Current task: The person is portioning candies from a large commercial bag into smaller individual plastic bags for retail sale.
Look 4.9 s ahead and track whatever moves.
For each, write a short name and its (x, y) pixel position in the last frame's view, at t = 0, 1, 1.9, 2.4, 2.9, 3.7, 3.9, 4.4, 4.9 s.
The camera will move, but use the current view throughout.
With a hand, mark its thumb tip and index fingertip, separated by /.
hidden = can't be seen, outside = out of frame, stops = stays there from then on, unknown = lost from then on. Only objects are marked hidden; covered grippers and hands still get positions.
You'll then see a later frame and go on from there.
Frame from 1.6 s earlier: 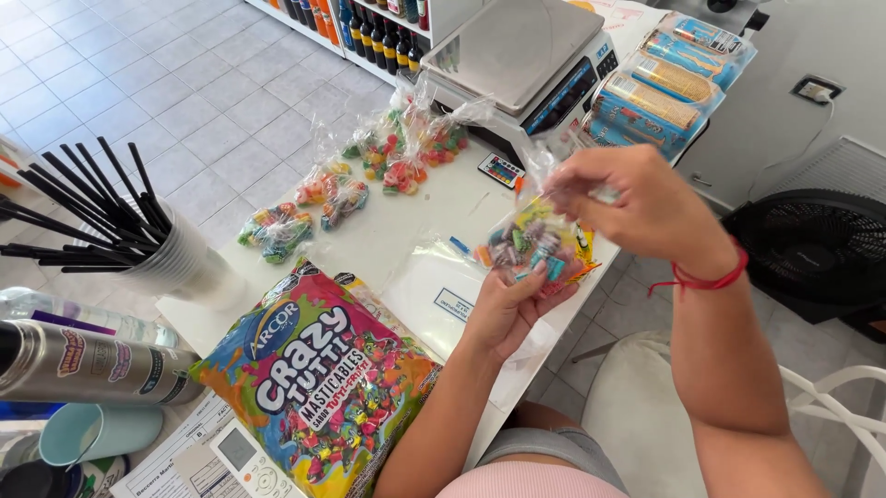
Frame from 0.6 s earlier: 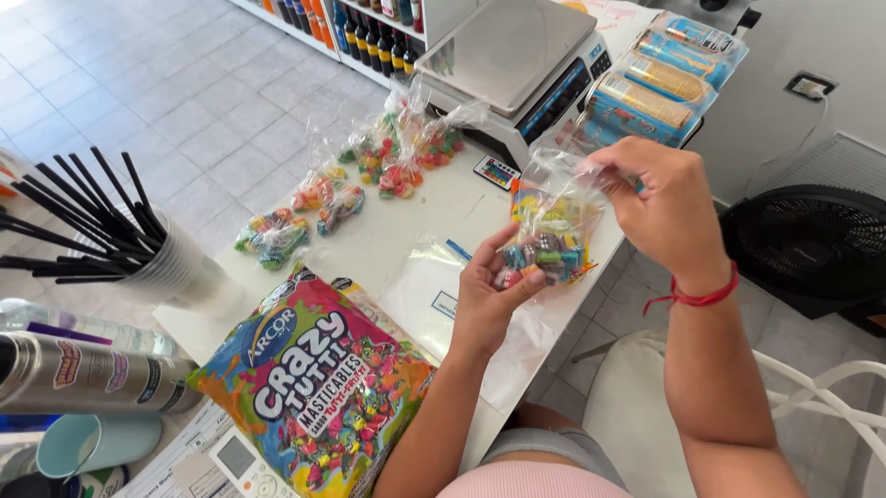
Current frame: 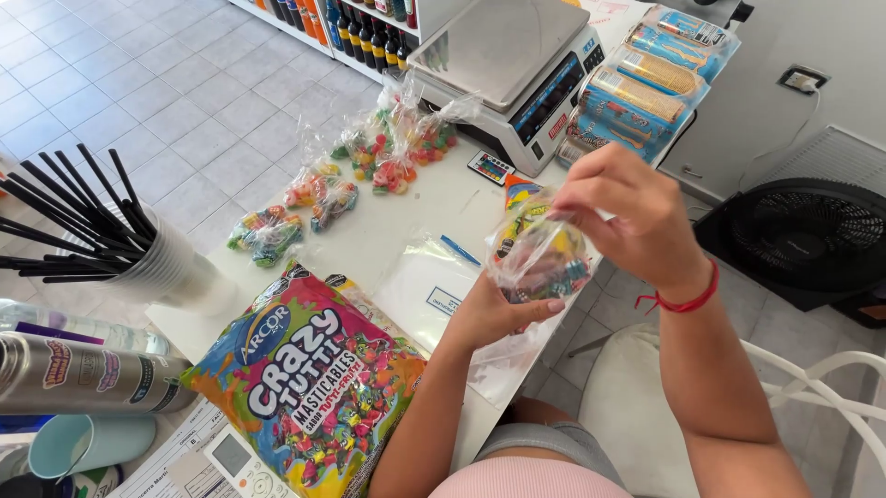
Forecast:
clear bag of wrapped candies: (540, 260) (521, 292) (505, 334) (494, 336) (496, 323) (490, 322) (500, 327) (534, 346) (488, 336)
left hand: (564, 303)/(558, 269) (530, 271)/(543, 278) (403, 304)/(389, 305) (513, 293)/(490, 287) (518, 263)/(503, 148) (528, 181)/(529, 180) (567, 353)/(594, 365) (470, 278)/(458, 281) (522, 298)/(523, 312)
right hand: (551, 206)/(558, 203) (519, 316)/(513, 287) (502, 336)/(546, 333) (488, 331)/(499, 323) (494, 325)/(499, 310) (473, 283)/(457, 281) (453, 285)/(477, 284) (505, 361)/(484, 358) (498, 295)/(482, 278)

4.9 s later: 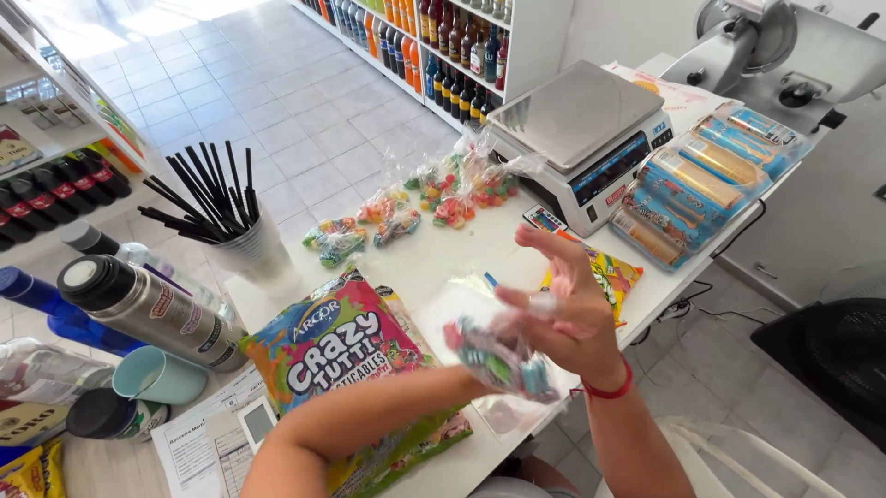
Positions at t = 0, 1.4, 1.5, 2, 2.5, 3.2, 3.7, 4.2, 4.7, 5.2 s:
clear bag of wrapped candies: (501, 354) (492, 325) (494, 334) (483, 335) (492, 368) (492, 351) (483, 344) (496, 328) (498, 331) (499, 323)
left hand: (540, 332)/(540, 346) (494, 275)/(497, 299) (498, 280)/(499, 297) (494, 288)/(504, 304) (488, 336)/(507, 321) (496, 306)/(498, 291) (494, 316)/(491, 292) (489, 306)/(507, 295) (499, 319)/(500, 337) (492, 313)/(493, 329)
right hand: (513, 314)/(503, 296) (513, 300)/(497, 293) (519, 304)/(499, 295) (504, 313)/(505, 317) (497, 321)/(504, 323) (502, 305)/(506, 303) (497, 294)/(490, 296) (521, 276)/(514, 281) (518, 268)/(512, 272) (517, 269)/(514, 263)

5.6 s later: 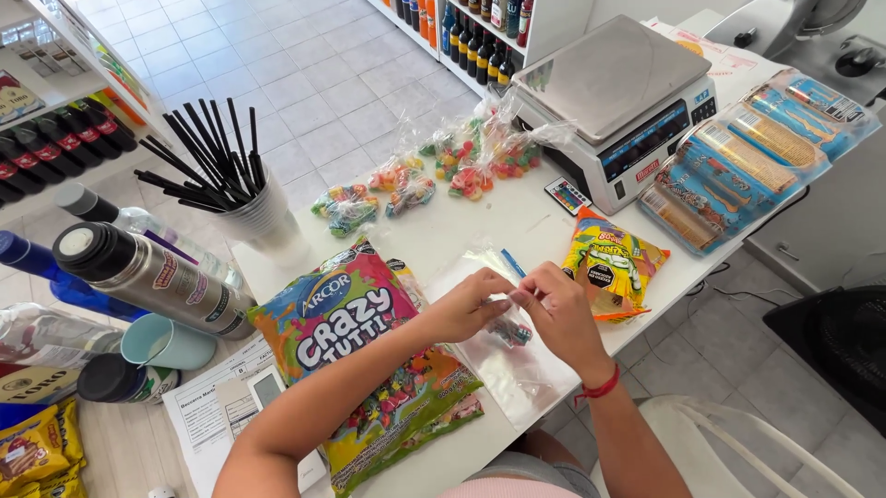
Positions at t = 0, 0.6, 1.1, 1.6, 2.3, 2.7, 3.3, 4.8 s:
clear bag of wrapped candies: (509, 324) (511, 327) (515, 331) (514, 330) (513, 333) (514, 330) (523, 314) (506, 302)
left hand: (509, 303)/(523, 301) (500, 293)/(500, 295) (500, 283)/(500, 285) (509, 300)/(501, 298) (507, 305)/(508, 306) (494, 311)/(497, 319) (493, 290)/(494, 272) (505, 327)/(511, 274)
right hand: (510, 289)/(521, 299) (516, 280)/(520, 292) (512, 301)/(518, 306) (511, 302)/(517, 313) (514, 311)/(511, 296) (539, 301)/(534, 322) (538, 299)/(533, 292) (504, 292)/(516, 287)

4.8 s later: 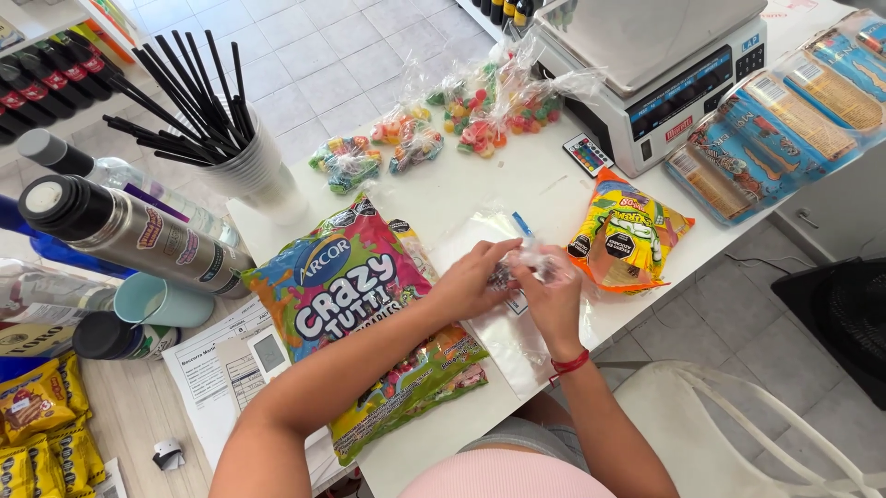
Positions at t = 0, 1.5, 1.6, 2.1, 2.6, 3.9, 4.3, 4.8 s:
clear bag of wrapped candies: (515, 271) (422, 165) (427, 162) stops
small clear plastic bag: hidden hidden hidden hidden hidden (537, 348) (559, 388) (754, 429)
left hand: (512, 297)/(521, 241) (412, 188)/(410, 172) (417, 185)/(414, 169) (481, 252)/(482, 237) (540, 351)/(536, 332) (528, 331)/(566, 326) (513, 321)/(553, 316) (536, 349)/(566, 306)
right hand: (514, 261)/(527, 256) (539, 294)/(538, 284) (548, 296)/(547, 286) (610, 322)/(606, 310) (570, 368)/(572, 365) (543, 349)/(547, 365) (597, 407)/(598, 414) (786, 467)/(783, 477)

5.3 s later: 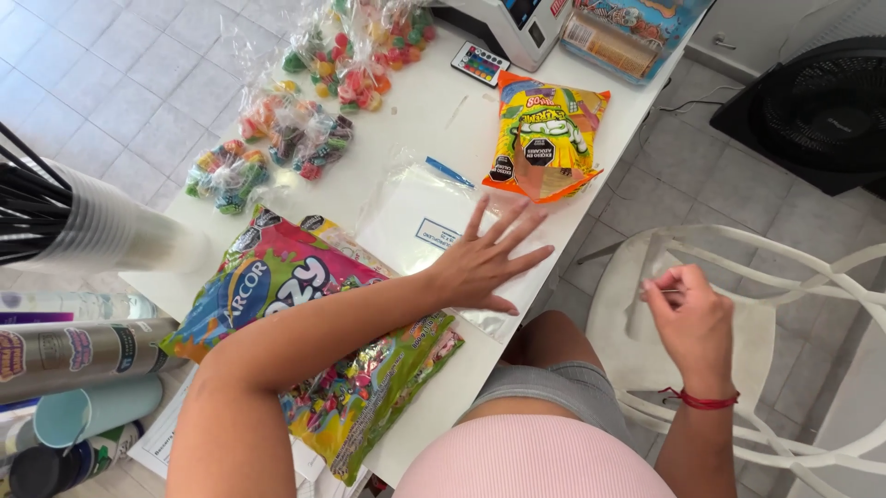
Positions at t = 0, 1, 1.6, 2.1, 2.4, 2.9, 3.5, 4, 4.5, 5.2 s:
small clear plastic bag: (656, 277) (601, 285) (603, 248) (600, 252) (596, 251) (593, 270) (563, 284) (539, 245) (545, 252) (543, 237)
yellow and orange candy bag: (545, 138) (545, 138) (545, 138) (545, 138) (545, 138) (545, 138) (545, 138) (545, 138) (554, 128) (558, 123)
left hand: (515, 320)/(554, 248) (611, 286)/(598, 282) (562, 214)/(559, 226) (550, 237)/(578, 246) (538, 252)/(584, 249) (574, 326)/(639, 297) (517, 252)/(530, 257) (522, 242)/(520, 244) (511, 235)/(518, 230) (520, 223)/(541, 189)
right hand: (648, 285)/(660, 291) (588, 276)/(606, 281) (638, 256)/(637, 245) (628, 269)/(641, 270) (626, 250)/(634, 219) (566, 275)/(568, 226) (593, 317)/(556, 296) (568, 189)/(551, 182) (564, 175)/(558, 187) (555, 189)/(552, 188)

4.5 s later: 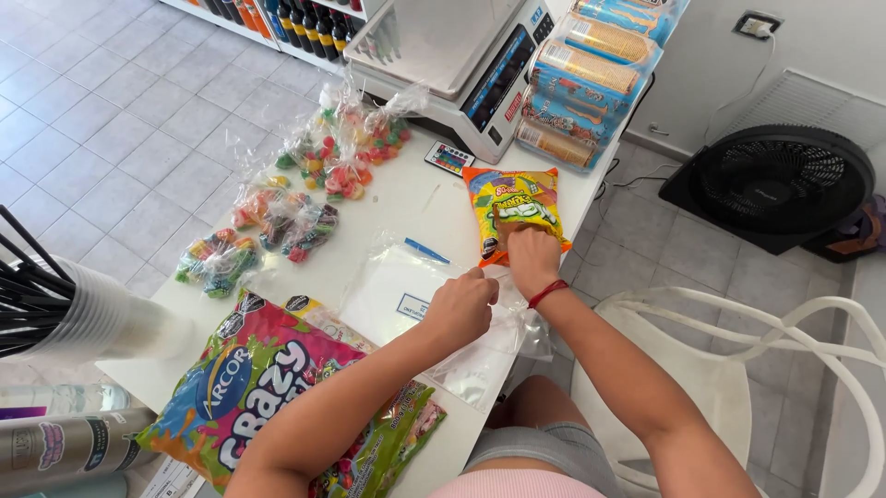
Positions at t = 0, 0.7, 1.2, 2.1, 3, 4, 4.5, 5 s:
left hand: (483, 307)/(489, 302) (489, 296)/(506, 265) (484, 302)/(506, 281) (481, 301)/(500, 285) (482, 306)/(502, 286) (498, 308)/(506, 271) (499, 315)/(513, 284) (495, 308)/(508, 275)
right hand: (528, 250)/(524, 261) (518, 264)/(515, 264) (505, 234)/(495, 209) (522, 246)/(511, 243) (519, 249)/(521, 242) (500, 226)/(497, 216) (509, 227)/(506, 242) (496, 218)/(501, 236)

